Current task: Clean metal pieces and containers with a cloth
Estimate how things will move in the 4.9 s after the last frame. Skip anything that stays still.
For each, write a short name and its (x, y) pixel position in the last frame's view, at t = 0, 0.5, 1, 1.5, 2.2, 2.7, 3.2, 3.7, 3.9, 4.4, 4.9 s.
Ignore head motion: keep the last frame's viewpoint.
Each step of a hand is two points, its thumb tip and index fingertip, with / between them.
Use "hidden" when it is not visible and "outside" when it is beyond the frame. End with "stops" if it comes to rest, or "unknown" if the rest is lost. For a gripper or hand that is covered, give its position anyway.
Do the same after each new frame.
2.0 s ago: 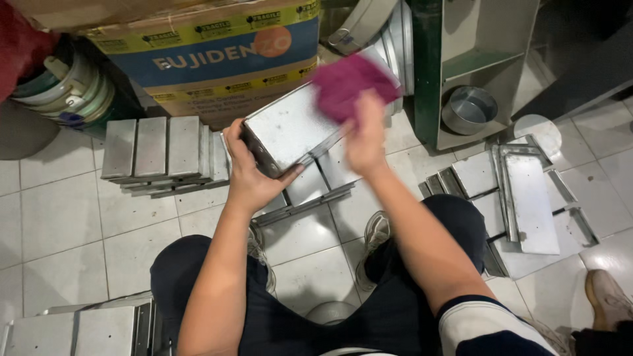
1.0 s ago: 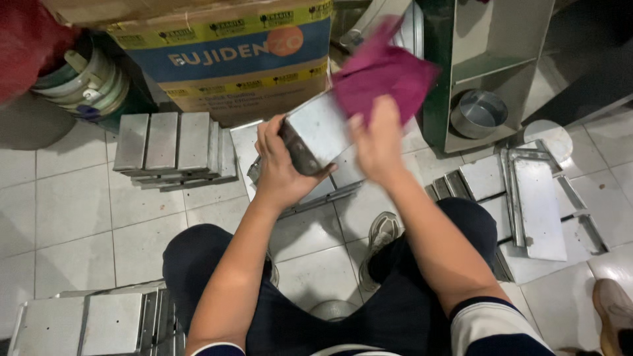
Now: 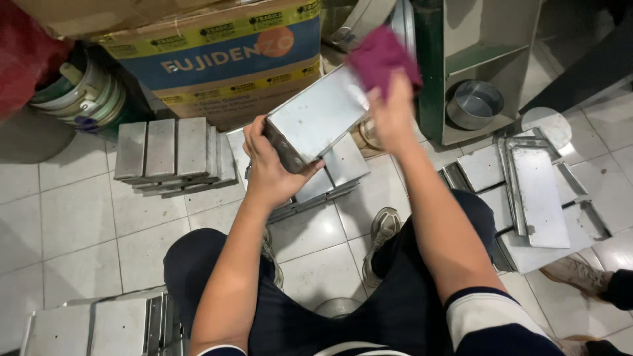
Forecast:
magenta cloth: (384, 59) (322, 107) (327, 123) (335, 127) (322, 149) (361, 117) (447, 97) (476, 109) (505, 109) (594, 184) (558, 220)
triple metal loaf pan: (324, 117) (323, 107) (299, 101) (301, 100) (307, 102) (303, 107) (276, 129) (269, 138) (275, 142) stops
flat metal pan lid: (539, 197) (539, 197) (539, 197) (539, 197) (539, 197) (539, 197) (539, 197) (539, 197) (539, 197) (539, 197) (543, 183)
left hand: (318, 170)/(271, 125) (309, 167)/(259, 115) (293, 139)/(263, 126) (295, 143)/(263, 130) (297, 146)/(267, 131) (293, 142)/(263, 131) (372, 170)/(339, 123) (345, 190)/(342, 172) (339, 177)/(347, 176) (348, 193)/(347, 187) (361, 196)/(358, 168)
right hand: (372, 94)/(393, 75) (316, 182)/(327, 135) (304, 182)/(301, 155) (319, 172)/(315, 176) (300, 190)/(295, 161) (376, 115)/(366, 110) (496, 84)/(479, 76) (518, 92)/(515, 100) (568, 88)/(547, 85) (567, 182)/(600, 191) (526, 212)/(562, 220)

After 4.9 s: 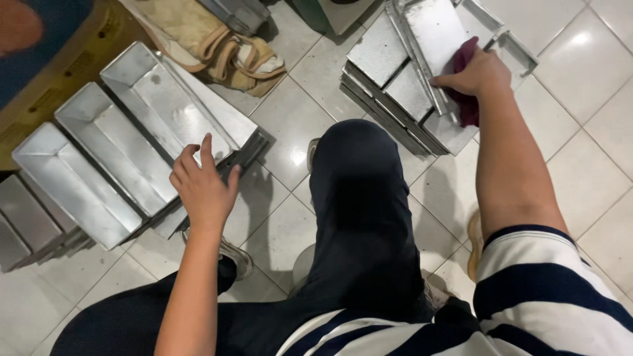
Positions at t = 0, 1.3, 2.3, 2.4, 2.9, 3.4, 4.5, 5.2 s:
magenta cloth: (465, 79) (151, 142) (83, 168) (103, 108) (136, 153) (146, 182) (152, 92) (121, 101)
flat metal pan lid: (437, 42) (84, 144) (147, 162) (175, 184) (114, 156) (72, 151) (155, 153) (144, 179)
left hand: (237, 171)/(209, 144) (99, 168)/(91, 155) (139, 190)/(146, 178) (148, 186)/(149, 160) (92, 190)/(93, 168) (41, 196)/(53, 177) (132, 178)/(102, 151) (144, 192)/(183, 175)
right hand: (429, 88)/(471, 76) (117, 146)/(139, 120) (101, 208)/(116, 187) (123, 158)/(120, 132) (162, 201)/(146, 185) (166, 236)/(146, 226) (128, 93)/(146, 60) (151, 169)/(132, 150)

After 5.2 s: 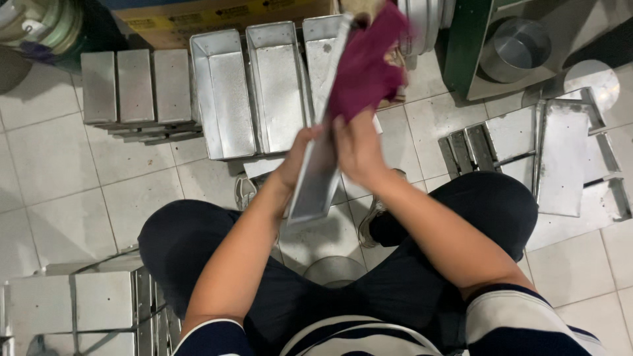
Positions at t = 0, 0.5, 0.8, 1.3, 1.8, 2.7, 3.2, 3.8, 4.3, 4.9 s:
magenta cloth: (368, 64) (351, 77) (350, 81) (320, 51) (400, 59) (366, 79) (330, 115) (321, 91) (357, 97) (295, 143)
flat metal pan lid: (321, 129) (334, 128) (332, 111) (310, 97) (330, 113) (322, 101) (307, 102) (346, 116) (339, 132) (239, 222)
left hand: (323, 139)/(349, 143) (325, 109)/(359, 115) (326, 117)/(330, 114) (289, 102)/(307, 90) (321, 116)/(320, 102) (300, 102)/(270, 78) (308, 100)/(309, 84) (324, 106)/(333, 87) (327, 134)/(336, 124) (238, 253)/(201, 220)
right hand: (342, 126)/(339, 103) (341, 131)/(335, 118) (331, 133)/(334, 125) (323, 151)/(304, 131) (428, 62)/(436, 33) (377, 89)/(355, 87) (331, 152)/(319, 124) (356, 122)/(343, 108) (348, 115)/(359, 101) (299, 165)/(304, 144)

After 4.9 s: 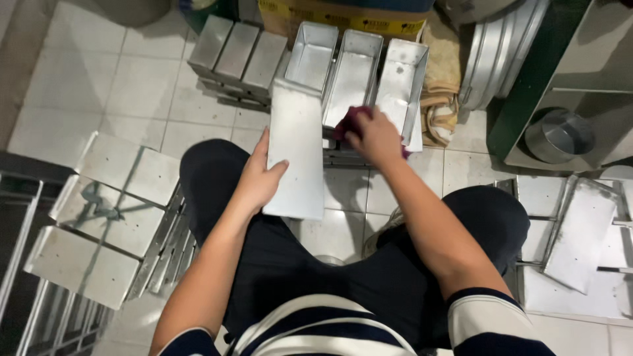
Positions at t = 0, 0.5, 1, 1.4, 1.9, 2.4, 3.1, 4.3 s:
magenta cloth: (354, 123) (361, 114) (369, 97) (371, 96) (369, 98) (369, 102) (366, 107) (357, 131)
triple metal loaf pan: (354, 84) (358, 81) (363, 71) (367, 70) (365, 72) (364, 76) (364, 78) (359, 89)
flat metal pan lid: (296, 148) (290, 144) (297, 152) (299, 145) (296, 143) (301, 125) (305, 104) (311, 99)
left hand: (286, 169)/(268, 136) (274, 158)/(260, 136) (282, 164)/(271, 141) (285, 158)/(273, 135) (281, 154)/(271, 133) (291, 134)/(280, 118) (295, 112)/(283, 102) (308, 175)/(336, 120)
right hand: (350, 141)/(361, 126) (368, 128)/(363, 120) (370, 117)/(374, 103) (372, 117)/(375, 103) (372, 119)/(373, 105) (374, 121)/(373, 108) (370, 127)/(370, 114) (366, 147)/(356, 140)

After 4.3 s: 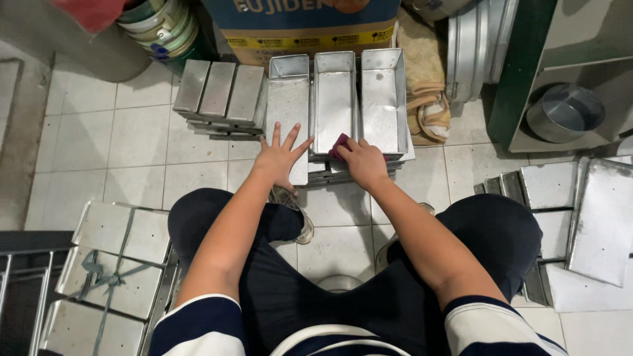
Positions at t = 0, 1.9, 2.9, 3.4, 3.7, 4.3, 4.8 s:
magenta cloth: (339, 146) outside outside (602, 153) (424, 77) (403, 118) (490, 106)
flat metal pan lid: (287, 124) (286, 105) stops
flat metal pan lid: (601, 223) (588, 228) outside outside (368, 50) (326, 79) (337, 81)
left hand: (295, 202)/(314, 142) (344, 211)/(343, 183) (343, 206)/(343, 180) (472, 183)/(487, 130) (392, 113)/(407, 83) (304, 77)/(321, 80) (319, 85)/(325, 86)
right hand: (351, 161)/(340, 156) outside (632, 250)/outside outside (385, 140)/(429, 91) (441, 98)/(439, 92) (530, 97)/(519, 93)

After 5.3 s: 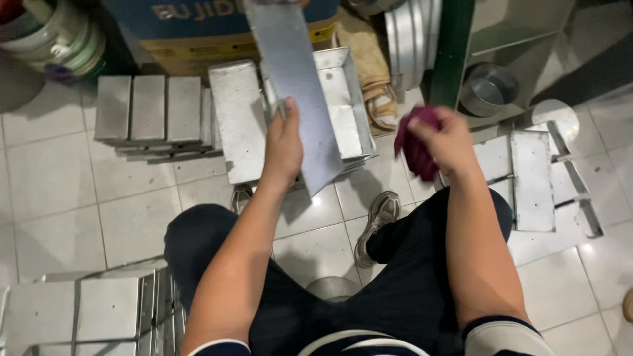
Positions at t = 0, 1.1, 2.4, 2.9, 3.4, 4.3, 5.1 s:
magenta cloth: (417, 140) (386, 91) (370, 92) (344, 119) (338, 114) (359, 137) (375, 140)
flat metal pan lid: (297, 94) (352, 159) (359, 124) (330, 103) (323, 98) (345, 89) (386, 87)
left hand: (292, 105)/(294, 100) (358, 173)/(358, 139) (337, 130)/(344, 125) (307, 118)/(319, 113) (327, 125)/(323, 114) (313, 136)/(335, 126) (344, 149)/(346, 121)
right hand: (413, 129)/(421, 125) (374, 125)/(369, 101) (348, 158)/(361, 108) (339, 169)/(327, 143) (323, 175)/(326, 149) (398, 112)/(380, 116) (408, 104)/(395, 112)

